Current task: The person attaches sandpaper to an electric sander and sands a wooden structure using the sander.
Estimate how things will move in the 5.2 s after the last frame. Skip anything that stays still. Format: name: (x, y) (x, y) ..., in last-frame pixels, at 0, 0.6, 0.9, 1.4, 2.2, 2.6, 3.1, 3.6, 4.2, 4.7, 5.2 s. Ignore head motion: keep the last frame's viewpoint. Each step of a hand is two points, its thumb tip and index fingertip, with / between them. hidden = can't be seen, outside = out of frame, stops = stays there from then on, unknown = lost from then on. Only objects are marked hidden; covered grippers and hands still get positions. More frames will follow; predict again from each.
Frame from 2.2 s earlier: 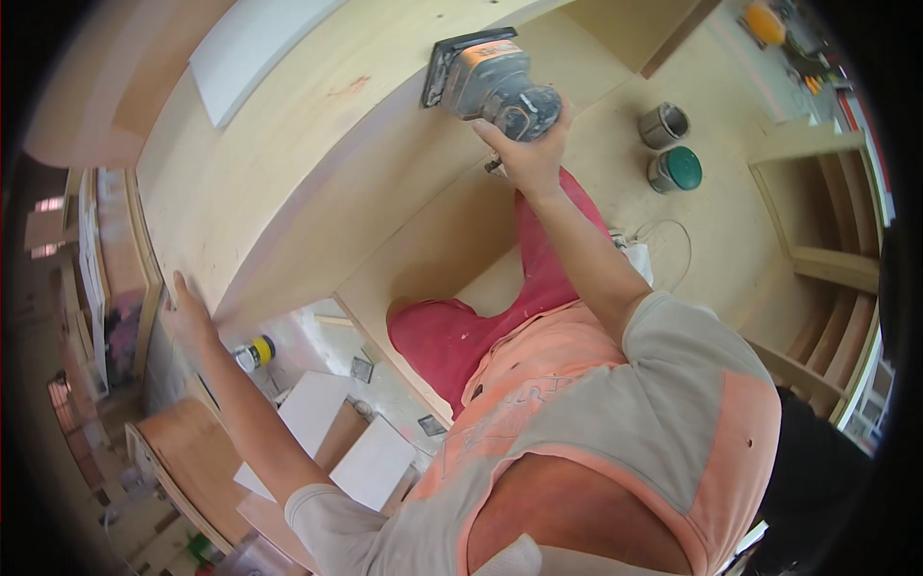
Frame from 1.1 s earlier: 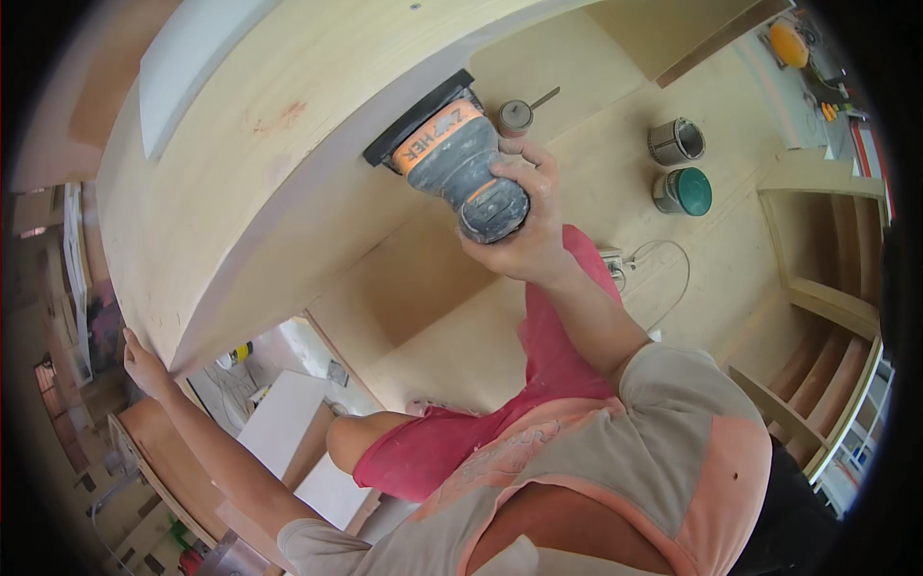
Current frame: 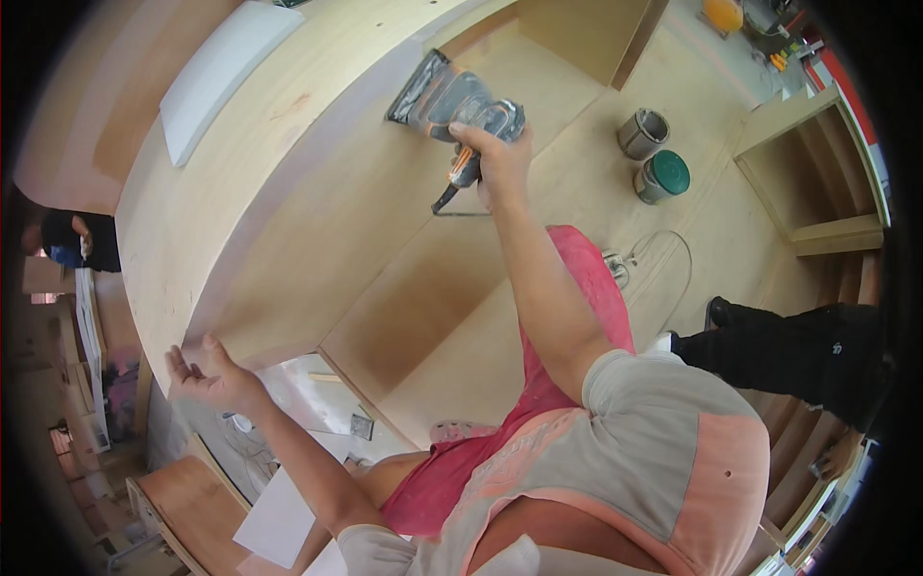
grey and orange electric sander: (454, 105) (427, 106) (345, 165) (294, 204) (342, 169) (303, 202) (341, 151) (269, 273) (277, 236) (243, 255) (301, 184)
left hand: (201, 342)/(167, 355) (314, 332)/(273, 307) (395, 287)/(314, 255) (408, 237)/(302, 246) (447, 228)/(341, 226) (423, 266)/(347, 251) (448, 269)/(348, 245) (288, 318)/(284, 293) (321, 290)/(289, 256) (327, 344)/(300, 297) (392, 316)/(316, 274)
right hand: (453, 131)/(489, 113) (423, 143)/(473, 110) (356, 218)/(389, 150) (330, 243)/(314, 184) (347, 222)/(389, 146) (320, 252)/(331, 184) (336, 210)/(379, 131) (297, 312)/(275, 283) (310, 267)/(294, 221) (262, 315)/(261, 240) (296, 237)/(354, 143)

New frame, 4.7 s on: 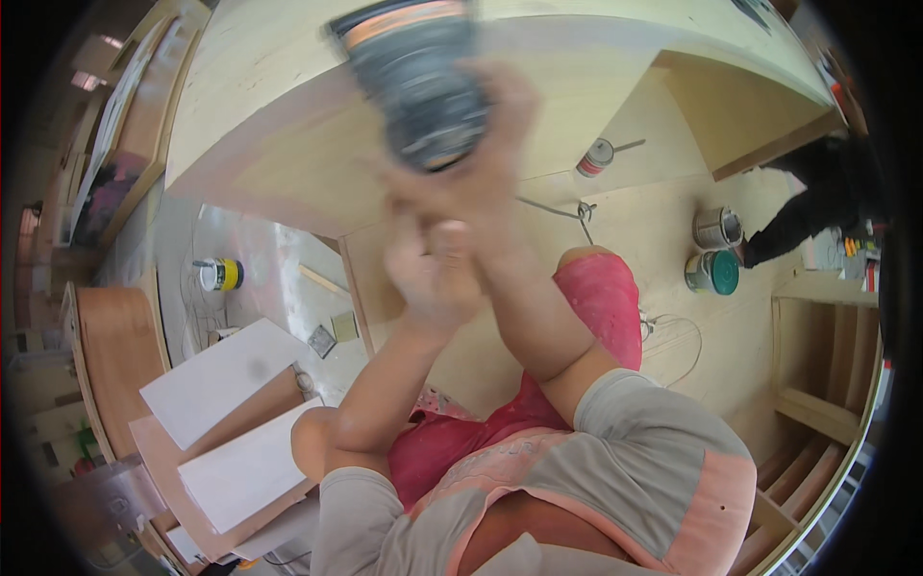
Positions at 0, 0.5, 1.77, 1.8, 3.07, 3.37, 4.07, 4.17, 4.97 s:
grey and orange electric sander: (415, 75) (520, 59) (417, 114) (422, 113) (489, 115) (507, 130) (355, 133) (338, 138) (297, 147)
left hand: (455, 223)/(425, 163) (541, 235)/(471, 148) (516, 204)/(415, 153) (517, 203)/(415, 153) (541, 199)/(474, 142) (554, 207)/(503, 154) (376, 189)/(314, 171) (351, 200)/(299, 179) (318, 208)/(278, 161)
right hand: (377, 152)/(460, 71) (479, 100)/(590, 66) (412, 173)/(446, 118) (413, 174)/(448, 119) (439, 185)/(489, 140) (560, 174)/(515, 173) (378, 208)/(390, 136) (362, 220)/(366, 147) (316, 210)/(328, 148)

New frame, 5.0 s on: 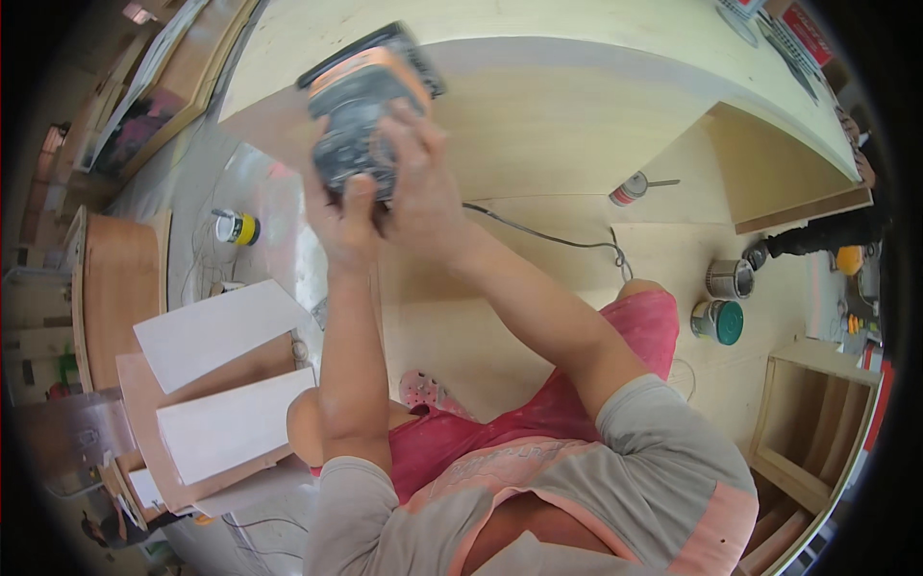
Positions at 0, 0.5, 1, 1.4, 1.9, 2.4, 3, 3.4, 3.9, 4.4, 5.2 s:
grey and orange electric sander: (366, 108) (487, 101) (510, 104) (449, 94) (532, 92) (580, 78) (385, 121) (401, 112) (359, 145) (411, 149) (441, 137)
left hand: (379, 171)/(340, 118) (513, 165)/(452, 103) (532, 170)/(478, 103) (476, 161)/(418, 100) (557, 156)/(496, 86) (632, 159)/(557, 74) (433, 158)/(360, 142) (459, 155)/(377, 138) (360, 168)/(337, 181) (408, 168)/(398, 170) (470, 156)/(443, 159)
right hand: (368, 175)/(401, 115) (475, 159)/(527, 111) (499, 160)/(548, 123) (440, 161)/(486, 107) (511, 146)/(561, 110) (565, 133)/(552, 102) (400, 171)/(415, 120) (419, 166)/(435, 114) (396, 204)/(385, 150) (434, 186)/(406, 139) (475, 171)/(438, 122)

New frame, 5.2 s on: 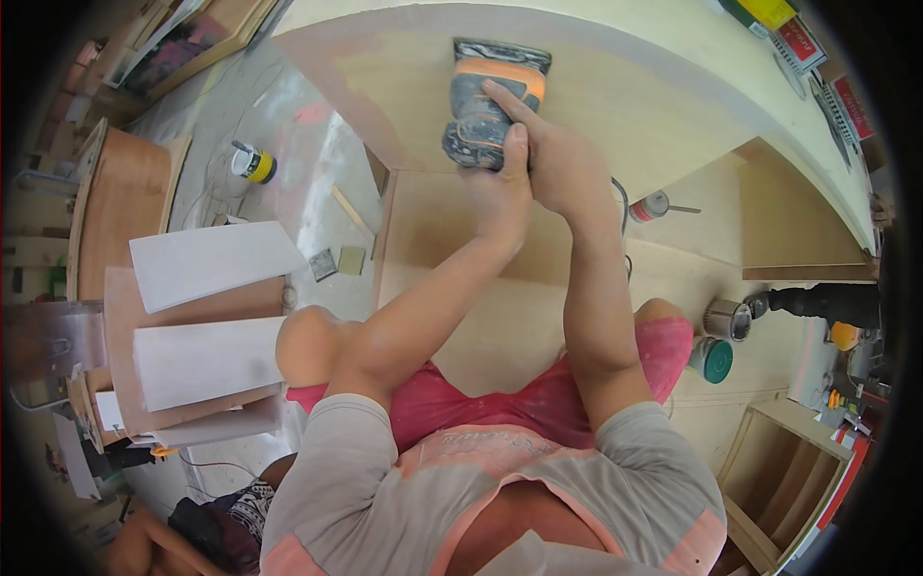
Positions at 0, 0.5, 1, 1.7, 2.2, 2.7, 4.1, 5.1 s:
grey and orange electric sander: (492, 104) (430, 66) (334, 44) (320, 16) (671, 32) (605, 20) (407, 74) (333, 65)
left hand: (517, 127)/(485, 128) (458, 88)/(398, 89) (347, 48)/(285, 81) outside (733, 31)/outside outside (422, 126)/(410, 95) (367, 81)/(286, 82)
right hand: (517, 144)/(493, 88) (461, 129)/(445, 55) (629, 104)/(641, 68) (666, 94)/(678, 66) (779, 143)/(788, 137) (781, 152)/(788, 146) (690, 101)/(703, 81) (745, 102)/(749, 124)

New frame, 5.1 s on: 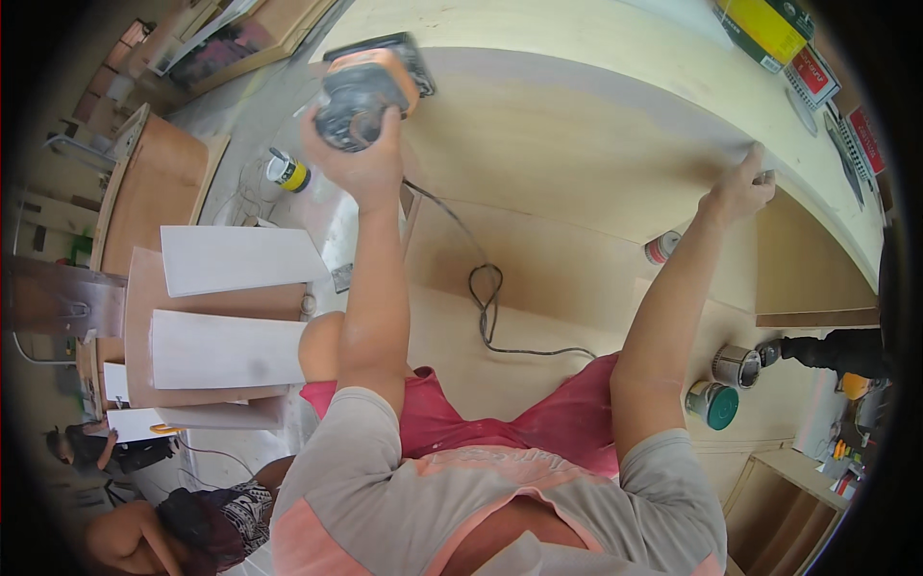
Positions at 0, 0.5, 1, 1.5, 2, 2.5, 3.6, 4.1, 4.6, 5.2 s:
grey and orange electric sander: (368, 92) (509, 115) (468, 83) (436, 98) (414, 97) (394, 92) (432, 79) (328, 112) (321, 107) (329, 105)
left hand: (398, 110)/(324, 104) (509, 172)/(531, 150) (481, 126)/(448, 88) (448, 145)/(422, 115) (423, 133)/(357, 114) (417, 126)/(362, 102) (447, 127)/(413, 92) (342, 118)/(281, 134) (341, 110)/(280, 128) (349, 108)/(284, 124)

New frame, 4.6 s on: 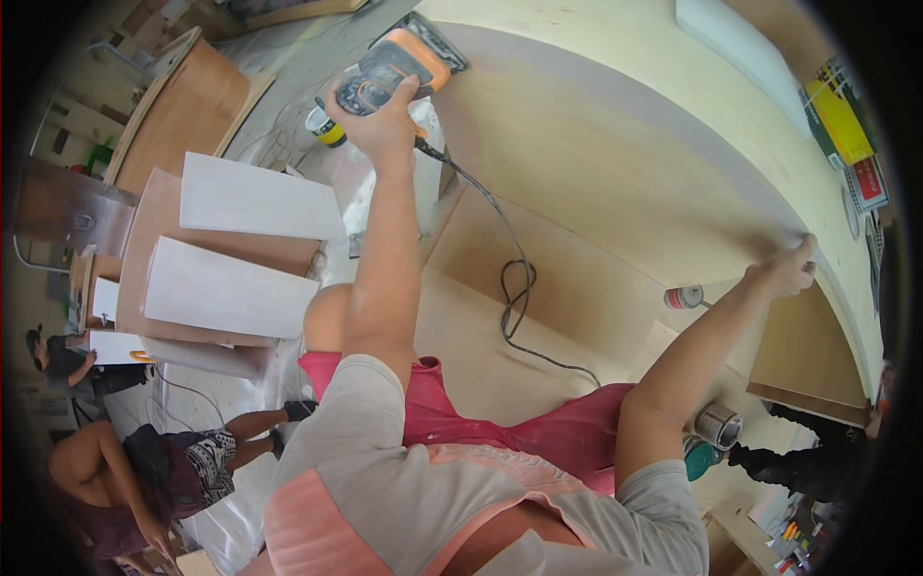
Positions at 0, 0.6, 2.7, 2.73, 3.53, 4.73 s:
grey and orange electric sander: (397, 69) (406, 69) (422, 66) (422, 67) (438, 78) (448, 78)
left hand: (418, 78)/(345, 80) (428, 79)/(351, 76) (431, 77)/(367, 85) (430, 78)/(371, 88) (417, 90)/(412, 110) (459, 99)/(416, 105)
right hand: (808, 235)/(805, 265) (808, 234)/(804, 261) (807, 219)/(814, 260) (806, 213)/(822, 259) (455, 140)/(447, 72) (457, 132)/(449, 67)

